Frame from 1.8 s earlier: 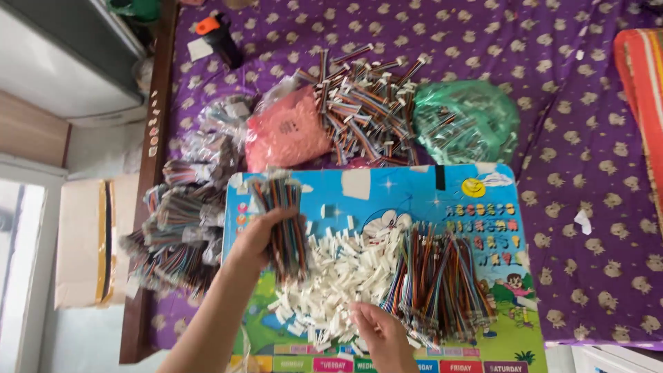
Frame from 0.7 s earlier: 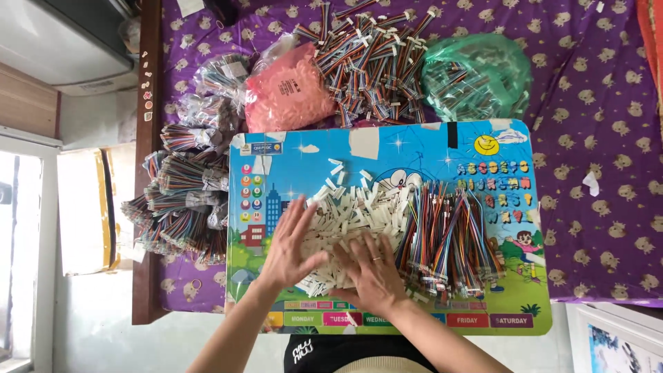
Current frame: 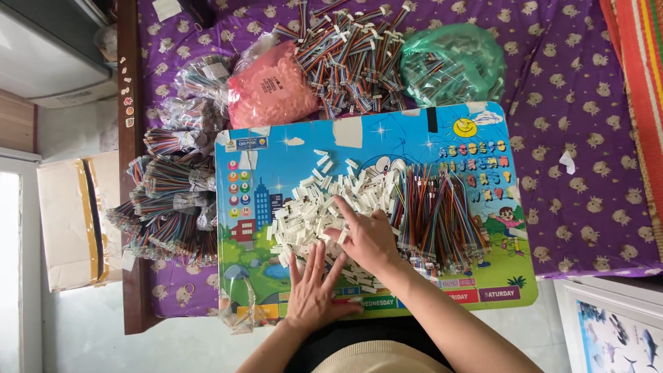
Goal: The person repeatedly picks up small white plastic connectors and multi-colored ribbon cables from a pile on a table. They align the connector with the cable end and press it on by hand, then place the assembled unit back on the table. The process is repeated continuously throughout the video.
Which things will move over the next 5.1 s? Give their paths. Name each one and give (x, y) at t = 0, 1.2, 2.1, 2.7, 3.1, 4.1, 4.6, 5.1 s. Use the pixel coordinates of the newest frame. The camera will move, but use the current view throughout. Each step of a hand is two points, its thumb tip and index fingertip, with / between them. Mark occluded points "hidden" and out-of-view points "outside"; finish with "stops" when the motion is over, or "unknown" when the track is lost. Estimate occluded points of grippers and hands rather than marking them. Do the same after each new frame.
handful of white connectors: hidden (462, 255) (439, 296) (440, 286) (475, 274) (461, 262) (457, 267) (457, 277)
multi-colored ribbon cable: hidden hidden (393, 225) (390, 226) (392, 272) (396, 305) (390, 307) (382, 306)
left hand: (362, 312)/(344, 253) (400, 244)/(391, 244) (407, 244)/(409, 255) (404, 233)/(409, 241) (406, 232)/(416, 234) (433, 277)/(427, 287) (422, 281)/(416, 288) (415, 278)/(410, 286)
right hand: (324, 230)/(334, 194) (458, 227)/(444, 222) (417, 267)/(409, 282) (402, 281)/(407, 303) (436, 264)/(452, 296) (420, 234)/(413, 250) (422, 238)/(418, 261) (429, 238)/(414, 264)

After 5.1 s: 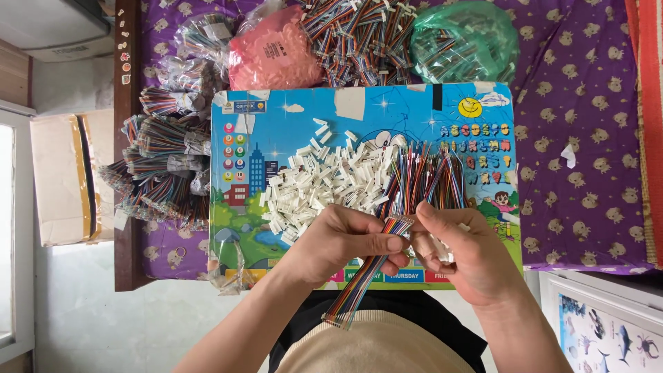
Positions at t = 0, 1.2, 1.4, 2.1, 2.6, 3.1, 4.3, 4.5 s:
handful of white connectors: (445, 249) (420, 243) (415, 243) (411, 251) (434, 257) (433, 258) (421, 248) (414, 255)
multi-colored ribbon cable: (368, 271) (349, 270) (351, 276) (339, 269) (332, 264) (328, 264) (332, 260) (326, 260)
left hand: (403, 245)/(397, 254) (388, 251)/(391, 261) (387, 262)/(387, 276) (380, 255)/(383, 263) (378, 264)/(379, 272) (378, 266)/(368, 278) (382, 252)/(374, 272) (372, 259)/(361, 278)
right hand: (421, 209)/(403, 235) (400, 233)/(388, 219) (393, 242)/(384, 225) (384, 263)/(376, 230) (403, 261)/(395, 250) (402, 263)/(391, 253) (395, 253)/(392, 244) (381, 259)/(378, 252)

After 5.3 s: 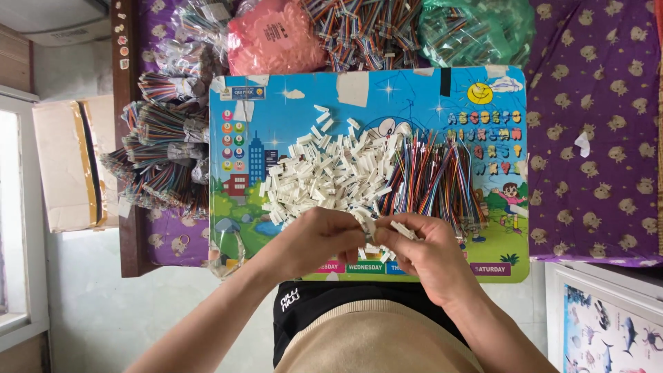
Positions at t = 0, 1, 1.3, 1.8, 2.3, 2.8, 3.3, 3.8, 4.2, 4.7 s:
handful of white connectors: (402, 234) (442, 251) (442, 282) (443, 274) (444, 265) (445, 255) (439, 260) (422, 246) (430, 256) (440, 256)
multi-colored ribbon cable: (321, 249) (267, 210) stops
multi-colored ribbon cable: hidden hidden (421, 215) (389, 208) (378, 253) (375, 264) (369, 266) (348, 262) (335, 271) (328, 265)
small white connector: (371, 230) (270, 171) stops
left hand: (366, 235)/(359, 257) (426, 235)/(418, 233) (398, 248)/(406, 232) (404, 250)/(377, 267) (408, 219)/(410, 229) (418, 236)/(414, 250) (403, 243)/(403, 254) (382, 240)/(392, 245) (383, 261)/(385, 272) (383, 261)/(382, 271)
right hand: (376, 237)/(374, 228) (430, 227)/(417, 226) (411, 260)/(409, 263) (395, 265)/(390, 274) (428, 229)/(427, 252) (416, 209)/(409, 223) (412, 215)/(415, 246) (422, 219)/(380, 206) (401, 253)/(386, 237) (405, 251)/(384, 238)

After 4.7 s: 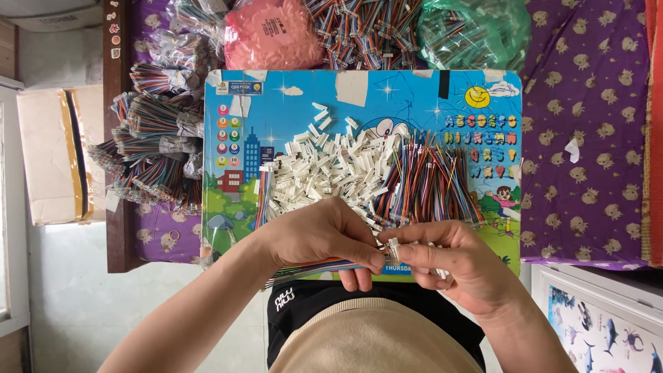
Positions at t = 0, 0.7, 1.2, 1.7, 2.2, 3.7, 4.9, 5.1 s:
handful of white connectors: (437, 259) (431, 257) (426, 249) (427, 250) (422, 257) (421, 255) hidden hidden
multi-colored ribbon cable: (324, 266) (321, 266) (318, 261) (320, 267) (314, 264) (328, 264) (264, 220) (265, 218)
small white connector: (393, 250) (392, 254) (388, 250) (389, 251) (383, 257) (383, 257) (268, 171) (264, 173)
left hand: (382, 263)/(380, 273) (379, 266)/(371, 277) (377, 259)/(369, 268) (379, 258)/(373, 278) (370, 253)/(369, 266) (378, 253)/(356, 269) (271, 179)/(257, 164) (322, 193)/(322, 183)
right hand: (402, 253)/(381, 240) (399, 255)/(383, 241) (389, 253)/(384, 250) (391, 253)/(389, 249) (385, 259)/(381, 255) (385, 257)/(384, 253) (435, 236)/(458, 238) (444, 231)/(458, 245)

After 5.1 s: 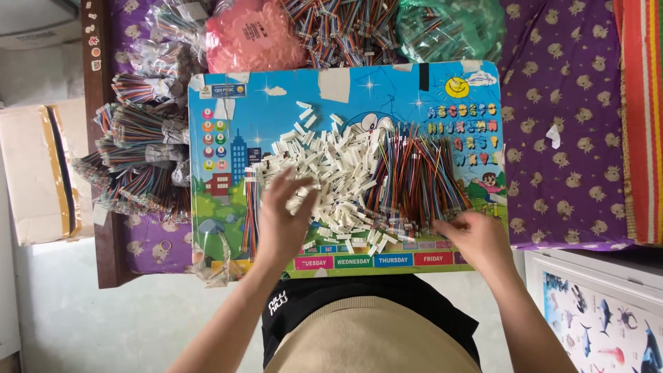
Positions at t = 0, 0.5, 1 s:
multi-colored ribbon cable: hidden (394, 211) (365, 204)
left hand: (312, 189)/(312, 180) (402, 238)/(395, 265) (387, 223)/(381, 248)
right hand: (435, 221)/(450, 233) (417, 254)/(403, 248) (396, 257)/(396, 275)

